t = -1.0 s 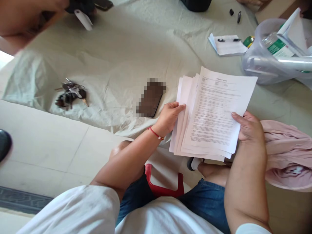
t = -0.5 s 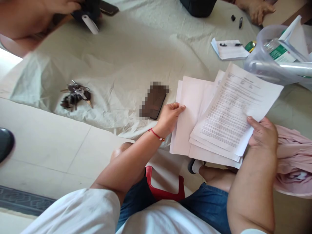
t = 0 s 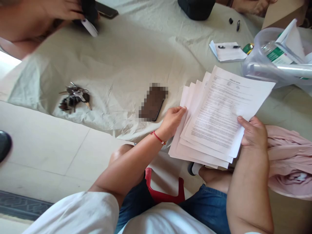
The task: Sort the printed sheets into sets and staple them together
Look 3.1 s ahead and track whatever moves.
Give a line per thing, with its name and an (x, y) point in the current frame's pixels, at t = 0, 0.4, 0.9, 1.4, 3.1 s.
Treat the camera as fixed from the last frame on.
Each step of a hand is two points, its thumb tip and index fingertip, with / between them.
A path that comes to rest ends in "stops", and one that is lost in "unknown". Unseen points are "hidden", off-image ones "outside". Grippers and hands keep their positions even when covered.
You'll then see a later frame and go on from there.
stack of printed sheets: (218, 117) (218, 116) (213, 119) (217, 119) (206, 119)
left hand: (191, 106)/(184, 115) (187, 108)/(183, 114) (191, 104)/(186, 111) (185, 108)/(186, 111) (195, 112)/(186, 105)
right hand: (235, 117)/(240, 113) (233, 117)/(239, 113) (229, 119)/(230, 115) (237, 120)/(242, 115) (222, 117)/(225, 120)

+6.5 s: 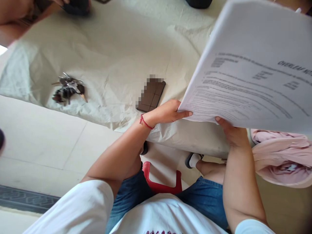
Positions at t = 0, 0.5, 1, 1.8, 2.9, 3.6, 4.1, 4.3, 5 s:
stack of printed sheets: (239, 88) (238, 84) (224, 89) (207, 107) (204, 128) (203, 132) (205, 132) (205, 133) (202, 134)
right hand: (216, 118)/(226, 105) (216, 118)/(225, 104) (212, 119)/(214, 111) (226, 111)/(223, 112) (235, 112)/(237, 111) (210, 103)/(206, 95) (211, 102)/(204, 97) (211, 102)/(204, 99) (206, 105)/(202, 97)

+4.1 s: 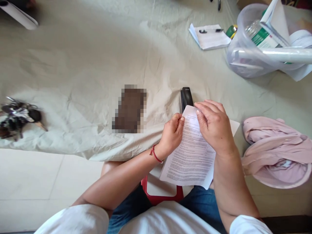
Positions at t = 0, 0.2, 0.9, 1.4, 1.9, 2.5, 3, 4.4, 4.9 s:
stack of printed sheets: (195, 146) (196, 146) (193, 148) (193, 148) (193, 147) (194, 149) (190, 149) (189, 148) (193, 145)
left hand: (186, 115)/(184, 123) (186, 115)/(183, 124) (184, 114)/(185, 121) (183, 115)/(186, 120) (189, 115)/(187, 123) (191, 114)/(184, 123) (182, 113)/(183, 121) (179, 112)/(180, 121) (184, 119)/(182, 128)
right hand: (197, 110)/(190, 104) (198, 110)/(191, 105) (193, 114)/(187, 104) (191, 114)/(182, 104) (198, 109)/(193, 113) (198, 111)/(193, 116) (189, 111)/(184, 109) (189, 112)/(184, 114) (205, 108)/(199, 108)

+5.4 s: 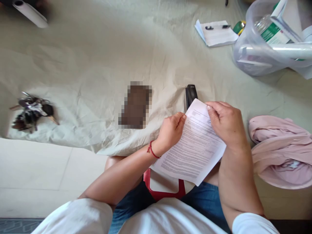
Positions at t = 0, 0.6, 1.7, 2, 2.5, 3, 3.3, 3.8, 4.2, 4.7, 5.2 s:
stack of printed sheets: (195, 142) (192, 136) (212, 112) (213, 109) (225, 94) (232, 82) (227, 82) (209, 120) (204, 135) (204, 145) (203, 148)
left hand: (184, 115)/(183, 124) (177, 106)/(177, 117) (183, 119)/(176, 126) (185, 121)/(178, 126) (184, 116)/(180, 122) (177, 112)/(171, 122) (175, 115)/(168, 124) (174, 108)/(173, 115) (180, 115)/(180, 124) (177, 111)/(175, 119) (181, 115)/(178, 123)
right hand: (209, 107)/(202, 107) (221, 107)/(221, 108) (232, 105)/(237, 106) (233, 105)/(238, 106) (246, 107)/(246, 95) (258, 117)/(257, 95) (251, 105)/(248, 95) (228, 117)/(222, 116) (231, 115)/(226, 114) (226, 118)/(226, 123) (227, 111)/(229, 110)

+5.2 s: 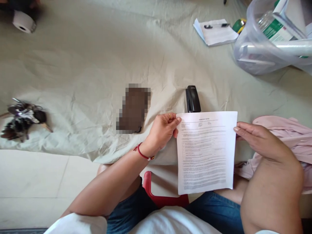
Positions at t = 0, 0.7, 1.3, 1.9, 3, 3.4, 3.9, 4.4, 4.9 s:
stack of printed sheets: (206, 153) (210, 154) (210, 155) (208, 151) (213, 149) (211, 149) (211, 152) (212, 153) (205, 150)
left hand: (182, 118)/(180, 127) (194, 125)/(194, 122) (193, 126)/(192, 123) (186, 123)/(189, 128) (187, 124)/(186, 130) (186, 126)/(186, 132) (187, 126)/(187, 130) (188, 125)/(187, 130) (193, 131)/(193, 136)
right hand: (231, 114)/(233, 112) (203, 127)/(197, 115) (201, 121)/(195, 123) (201, 115)/(205, 123) (202, 108)/(205, 114) (210, 102)/(202, 98) (204, 119)/(192, 107) (201, 121)/(188, 109) (218, 118)/(213, 120)

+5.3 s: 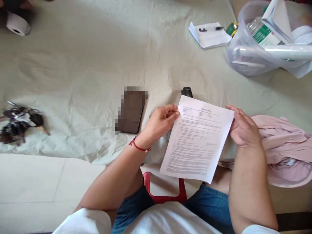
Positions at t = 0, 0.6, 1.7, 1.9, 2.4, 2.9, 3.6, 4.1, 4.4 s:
stack of printed sheets: (197, 138) (206, 108) (210, 103) (212, 104) (219, 103) (216, 102) (216, 102) (218, 101) (218, 100)
left hand: (179, 112)/(178, 116) (186, 107)/(182, 116) (183, 108)/(175, 112) (177, 107)/(174, 105) (175, 108)/(178, 109) (178, 107)/(177, 110) (177, 106)/(171, 110) (175, 113)/(176, 109) (177, 107)/(178, 112)
right hand: (233, 107)/(223, 106) (232, 103)/(234, 103) (221, 110)/(226, 104) (225, 109)/(229, 104) (228, 109)/(235, 103) (225, 109)/(230, 104) (228, 108)/(233, 102) stops

